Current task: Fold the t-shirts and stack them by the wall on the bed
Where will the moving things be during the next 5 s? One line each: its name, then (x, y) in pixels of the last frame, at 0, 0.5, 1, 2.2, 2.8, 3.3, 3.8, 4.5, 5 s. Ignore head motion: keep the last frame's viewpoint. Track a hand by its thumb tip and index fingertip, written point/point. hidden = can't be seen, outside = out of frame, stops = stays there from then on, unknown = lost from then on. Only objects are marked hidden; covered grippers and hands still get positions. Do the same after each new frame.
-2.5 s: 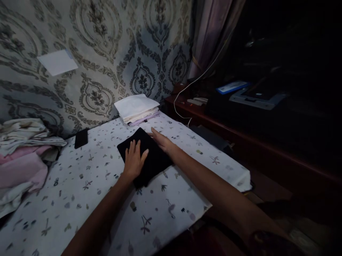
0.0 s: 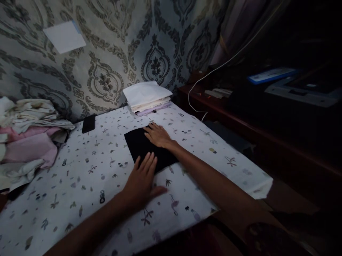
black folded t-shirt: (149, 150) (153, 149) (133, 153) (143, 89) (143, 89) (142, 90) (138, 91) stops
light pink printed t-shirt: (30, 149) (30, 149) (30, 149) (30, 149) (30, 149) (30, 149) (10, 144) outside (48, 153)
crumpled white garment: (17, 174) (17, 174) (17, 174) (17, 174) (17, 174) (17, 174) (17, 174) (17, 174) outside
left hand: (164, 184)/(157, 156) (137, 160)/(134, 157) (112, 156)/(112, 150) (133, 94)/(129, 88) (133, 97)/(127, 90) (124, 107)/(122, 105) (54, 158)/(55, 155) outside (23, 180)/(37, 169)
right hand: (145, 133)/(143, 128) (148, 127)/(149, 121) (152, 135)/(156, 133) (154, 80)/(155, 81) (157, 84)/(158, 83) (142, 97)/(142, 93) (139, 116)/(139, 117) (117, 139)/(120, 141) unknown

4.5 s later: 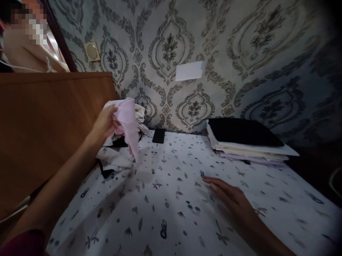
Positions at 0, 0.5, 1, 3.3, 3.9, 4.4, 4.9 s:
light pink printed t-shirt: (127, 124) (164, 164) (210, 213) (194, 216) (291, 227) (205, 234) (193, 227)
crumpled white garment: (113, 158) (109, 129) (117, 130) (111, 141) (113, 144) stops
left hand: (122, 109)/(123, 111) (113, 158)/(120, 153) (155, 179)/(159, 168) (138, 161)/(132, 163) (161, 201)/(166, 194) (156, 166)/(152, 161) (147, 182)/(145, 181)

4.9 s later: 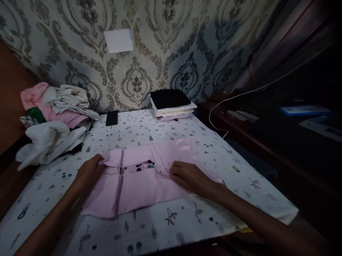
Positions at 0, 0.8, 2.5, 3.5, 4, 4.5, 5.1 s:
light pink printed t-shirt: (147, 176) (140, 166) (134, 165) (141, 165) (135, 188) (132, 187) (129, 177)
crumpled white garment: (47, 141) (47, 141) (33, 79) (35, 86) stops
left hand: (104, 163)/(103, 163) (68, 149)/(66, 143) (54, 98)/(46, 91) (85, 173)/(84, 174) (68, 164)/(68, 164) (79, 154)/(80, 150) (65, 140)/(61, 141)
right hand: (172, 174)/(172, 179) (157, 147)/(153, 141) (172, 156)/(169, 153) (200, 167)/(200, 172) (186, 161)/(185, 165) (158, 124)/(159, 125) (154, 105)/(157, 105)

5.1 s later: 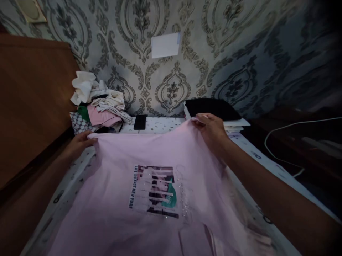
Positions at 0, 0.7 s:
right hand: (194, 116)/(198, 118) (186, 134)/(182, 129)

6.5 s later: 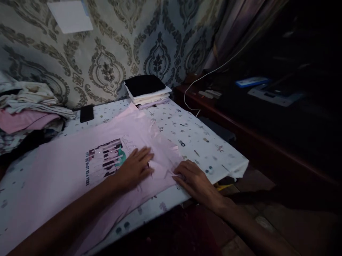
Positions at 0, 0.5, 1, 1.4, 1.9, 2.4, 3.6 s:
light pink printed t-shirt: (102, 169) (110, 170) (109, 175) (115, 173) (113, 166) (115, 166) (115, 173)
left hand: (151, 168)/(152, 154) (168, 188)/(166, 193) (158, 212)/(159, 186) (107, 171)/(109, 156) (52, 155)/(52, 152) (58, 143)/(59, 141) (49, 143)/(57, 141)
right hand: (175, 177)/(174, 175) (179, 189)/(172, 181) (208, 202)/(199, 204) (132, 149)/(128, 140) (133, 111)/(132, 110) (128, 110)/(130, 108) (140, 126)/(135, 121)

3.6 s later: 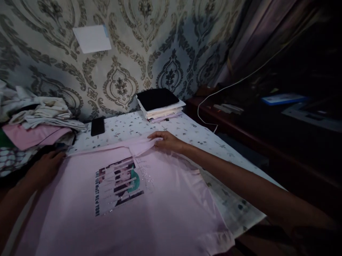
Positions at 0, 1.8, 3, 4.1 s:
light pink printed t-shirt: (126, 199) (128, 213) (136, 215) (133, 209)
left hand: (57, 160)/(65, 156) (22, 208)/(33, 202) (144, 183)/(142, 188) (73, 179)/(64, 171)
right hand: (154, 144)/(149, 139) (172, 161)/(174, 167) (178, 183)/(175, 189) (152, 148)/(154, 140)

